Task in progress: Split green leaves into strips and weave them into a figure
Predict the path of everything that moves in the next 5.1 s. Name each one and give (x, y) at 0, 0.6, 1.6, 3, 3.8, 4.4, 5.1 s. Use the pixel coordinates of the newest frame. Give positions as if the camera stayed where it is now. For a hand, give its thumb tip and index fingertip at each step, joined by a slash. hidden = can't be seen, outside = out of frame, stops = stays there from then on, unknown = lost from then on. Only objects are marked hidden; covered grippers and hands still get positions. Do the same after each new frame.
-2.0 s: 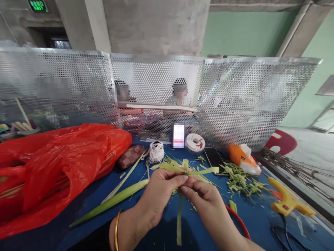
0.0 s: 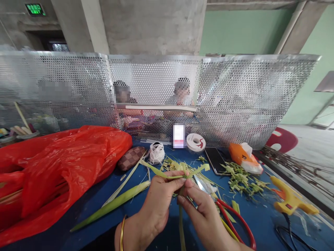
woven green leaf strips: (185, 176) (184, 174) (184, 174) (185, 177) (184, 175) (183, 174) (192, 187)
left hand: (190, 179)/(189, 174) (190, 175)/(191, 177) (188, 172)/(187, 174) (189, 177)/(187, 174) (192, 174)/(187, 172) (189, 172)/(187, 173) (202, 188)/(200, 186)
right hand: (180, 195)/(182, 208) (177, 193)/(173, 197) (179, 193)/(180, 204) (184, 196)/(187, 211) (196, 177)/(193, 183) (195, 178)/(190, 182) (190, 176)/(195, 184)

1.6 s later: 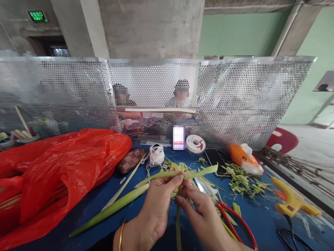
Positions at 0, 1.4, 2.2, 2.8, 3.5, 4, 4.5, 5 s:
woven green leaf strips: (183, 176) (184, 180) (183, 177) (182, 176) (192, 189) (185, 177) (189, 185) (193, 191)
left hand: (187, 175)/(187, 177) (188, 180)/(187, 176) (191, 177)/(186, 174) (188, 175)/(186, 175) (201, 191)/(199, 189) (186, 172)/(190, 180) (194, 186)/(194, 187) (203, 209)/(203, 211)
right hand: (178, 196)/(180, 207) (183, 199)/(186, 215) (195, 180)/(192, 185) (194, 180)/(190, 185) (189, 179)/(195, 186) (193, 177)/(199, 189) (195, 178)/(197, 182) (190, 186)/(197, 199)

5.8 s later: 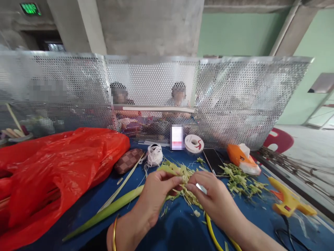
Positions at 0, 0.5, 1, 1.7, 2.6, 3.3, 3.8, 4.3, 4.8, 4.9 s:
woven green leaf strips: (181, 178) (182, 178) (178, 174) (181, 177) (184, 181) (179, 180) (187, 193) (181, 189) (170, 180) (170, 180)
left hand: (185, 177)/(181, 178) (184, 176)/(181, 182) (175, 164)/(181, 174) (184, 174)/(183, 179) (188, 182)/(184, 181) (182, 174)/(180, 174) (191, 197)/(194, 203) (189, 186)/(187, 195) (177, 169)/(179, 175) (177, 169)/(178, 175)
right hand: (188, 183)/(192, 194) (189, 183)/(193, 196) (194, 179)/(192, 187) (189, 181)/(184, 182) (191, 182)/(188, 189) (189, 198)/(182, 197) (195, 181)/(189, 176) (184, 195)/(182, 201) (178, 213)/(171, 208) (179, 213)/(168, 204)

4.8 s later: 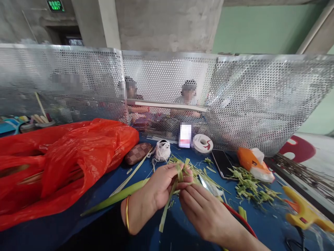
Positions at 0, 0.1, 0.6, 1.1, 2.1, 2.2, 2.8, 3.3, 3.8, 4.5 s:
woven green leaf strips: (180, 174) (179, 174) (188, 180) (193, 182) (194, 184) stops
left hand: (187, 164)/(189, 171) (187, 164)/(188, 171) (199, 173)/(196, 181) (197, 174)/(199, 180) (203, 180)/(205, 190) (204, 182)/(206, 191) (202, 189)/(205, 192) (201, 184)/(203, 192) (204, 185)/(205, 193) (202, 184)/(204, 189)
right hand: (187, 206)/(178, 201) (188, 205)/(177, 197) (196, 199)/(187, 201) (197, 175)/(199, 182) (203, 179)/(202, 186) (202, 179)/(203, 186) (200, 184)/(200, 184) (200, 182)/(199, 186) (199, 178)/(201, 183) (205, 172)/(203, 176)

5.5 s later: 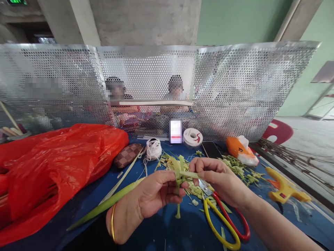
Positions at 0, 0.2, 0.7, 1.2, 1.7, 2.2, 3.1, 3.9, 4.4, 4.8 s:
woven green leaf strips: (180, 177) (180, 177) (181, 176) (181, 177) (184, 180) (184, 181) (183, 179) (186, 181) (189, 181) (193, 185)
left hand: (181, 175)/(187, 179) (182, 176)/(187, 179) (182, 175)/(188, 180) (182, 175)/(189, 180) (185, 180)/(191, 184) (186, 183)/(191, 187) (185, 177)/(188, 181) (188, 176)/(191, 182) (191, 176)/(195, 187) (194, 184)/(198, 193)
right hand: (198, 175)/(206, 181) (197, 174)/(205, 180) (196, 170)/(202, 176) (195, 173)/(205, 179) (192, 176)/(202, 181) (189, 178)/(193, 179) (186, 175)/(192, 180) (184, 176)/(190, 177) (188, 173)/(189, 174) (187, 166)/(187, 174)

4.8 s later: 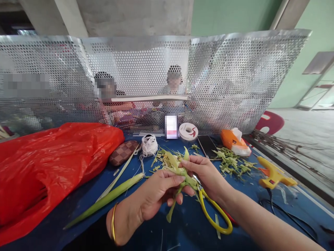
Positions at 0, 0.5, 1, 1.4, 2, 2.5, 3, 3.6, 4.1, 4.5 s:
woven green leaf strips: (187, 178) (170, 164) (172, 162) (172, 163) (185, 180) (191, 191) (194, 210) (196, 206) (168, 163) (173, 163)
left hand: (187, 177)/(191, 186) (170, 157)/(173, 163) (176, 163)/(177, 164) (176, 163)/(176, 162) (192, 181)/(185, 195) (200, 201)/(201, 205) (208, 226)/(211, 232) (208, 206)/(213, 230) (172, 157)/(179, 164) (177, 161)/(183, 163)
right hand: (181, 160)/(181, 168) (167, 181)/(166, 190) (169, 187)/(173, 200) (171, 188)/(187, 201) (183, 160)/(193, 173) (177, 177)/(182, 181) (181, 168)/(185, 171) (180, 166)/(182, 169) (164, 187)/(164, 193) (172, 178)/(173, 197)

